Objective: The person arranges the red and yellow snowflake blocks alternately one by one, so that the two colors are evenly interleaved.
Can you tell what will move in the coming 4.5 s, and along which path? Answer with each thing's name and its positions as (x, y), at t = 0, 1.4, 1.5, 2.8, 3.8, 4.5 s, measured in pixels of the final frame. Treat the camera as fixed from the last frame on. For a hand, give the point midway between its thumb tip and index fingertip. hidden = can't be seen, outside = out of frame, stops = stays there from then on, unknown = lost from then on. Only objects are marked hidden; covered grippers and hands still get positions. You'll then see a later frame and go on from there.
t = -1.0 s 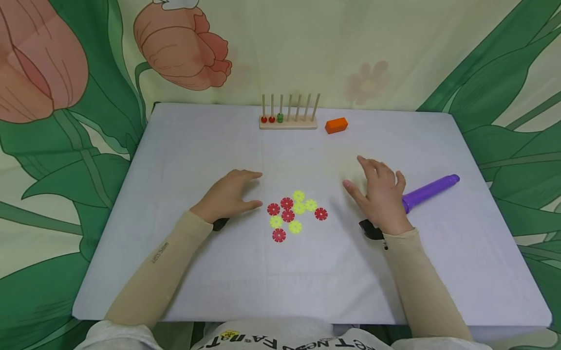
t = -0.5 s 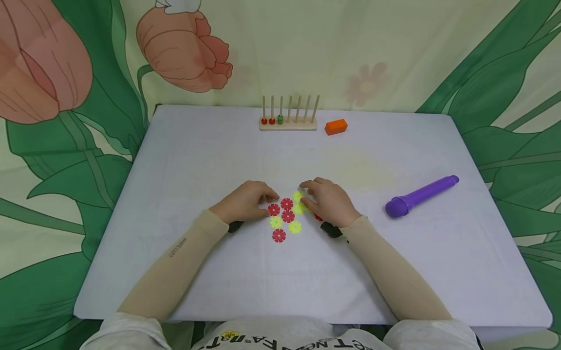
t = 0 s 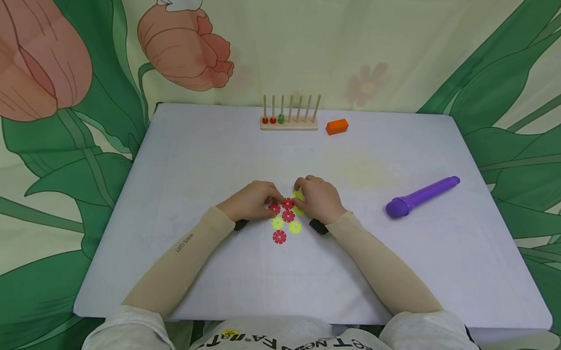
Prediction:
red snowflake block: (274, 209) (272, 204) (270, 202) (262, 158) (262, 157) hidden
yellow snowflake block: (298, 196) (297, 196) (297, 197) (294, 191) (276, 159) (272, 155)
left hand: (282, 209) (272, 207) (271, 204) (262, 161) (264, 159) (276, 155)
right hand: (298, 196) (296, 197) (296, 198) (294, 194) (276, 161) (278, 154)

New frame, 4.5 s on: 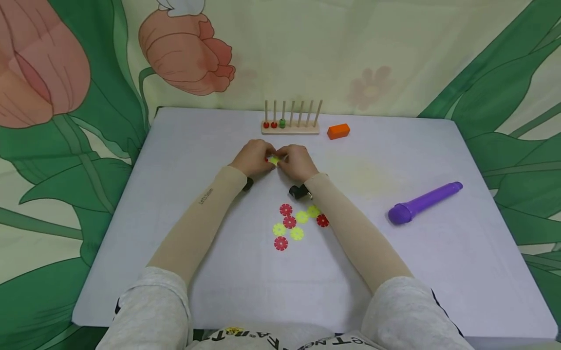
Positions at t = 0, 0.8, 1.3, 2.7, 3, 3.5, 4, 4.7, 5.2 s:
red snowflake block: (286, 209) (286, 209) (285, 210) (285, 186) (285, 181) (287, 168) (286, 162) stops
left hand: (277, 159) (282, 161) (282, 162) (281, 161) (282, 161) (281, 160) (282, 160) (292, 161) (293, 162)
right hand: (280, 158) (286, 212) (286, 214) (285, 189) (285, 183) (286, 169) (286, 162) (301, 173) (313, 198)

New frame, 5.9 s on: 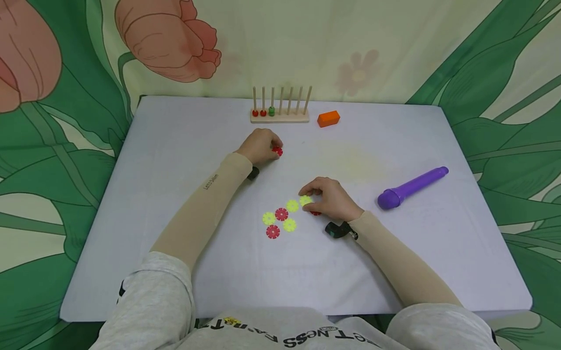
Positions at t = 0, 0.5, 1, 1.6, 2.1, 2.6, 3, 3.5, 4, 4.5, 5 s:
yellow snowflake block: (306, 200) (306, 202) (302, 191) (294, 172) (290, 159) (288, 154) stops
right hand: (304, 203) (305, 204) (301, 194) (293, 173) (289, 159) (288, 154) (295, 153) (306, 184) (317, 212) (317, 215) (311, 212)

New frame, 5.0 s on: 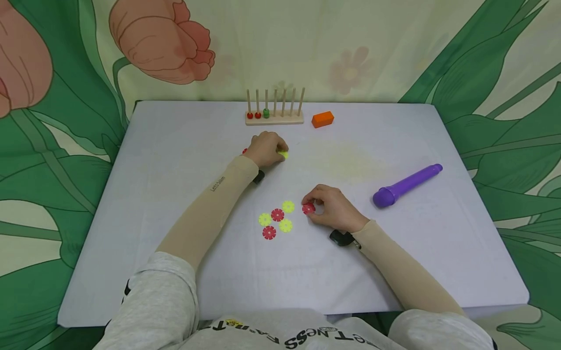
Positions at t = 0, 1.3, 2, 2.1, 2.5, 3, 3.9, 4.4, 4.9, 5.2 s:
red snowflake block: (309, 208) (310, 212) (311, 215) (309, 213) (302, 193) (297, 169) (295, 155) stops
left hand: (289, 154) (289, 156) (289, 155) (289, 155) (289, 155) (289, 155) (294, 154) (302, 155) stops
right hand: (309, 211) (312, 215) (314, 218) (313, 215) (304, 194) (298, 170) (299, 153) (293, 193) (292, 209) (291, 210)

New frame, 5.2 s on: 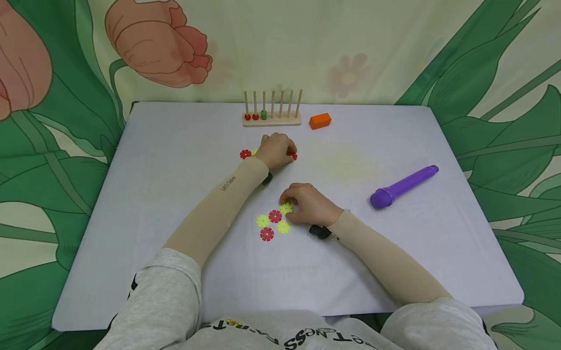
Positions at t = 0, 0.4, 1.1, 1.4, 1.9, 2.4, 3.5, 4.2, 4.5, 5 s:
yellow snowflake block: (286, 208) (290, 196) (301, 163) (303, 158) stops
right hand: (286, 211) (291, 198) (303, 163) (305, 158) (306, 155) (302, 170) (268, 237) (273, 235) stops

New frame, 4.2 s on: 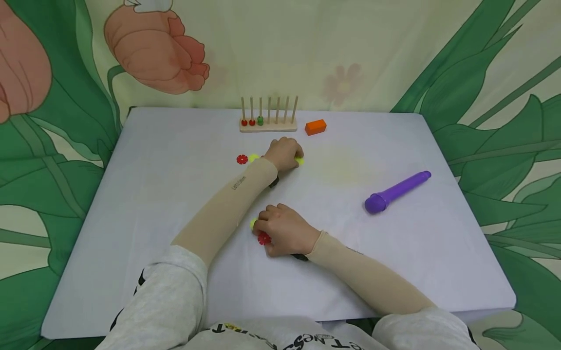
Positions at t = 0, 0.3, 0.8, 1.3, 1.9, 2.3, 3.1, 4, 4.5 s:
red snowflake block: (264, 238) (262, 237) (265, 234) (283, 206) (301, 177) (306, 170) (310, 163) stops
right hand: (268, 238) (266, 238) (267, 238) (283, 209) (301, 179) (307, 172) (311, 163) (317, 162) (293, 196)

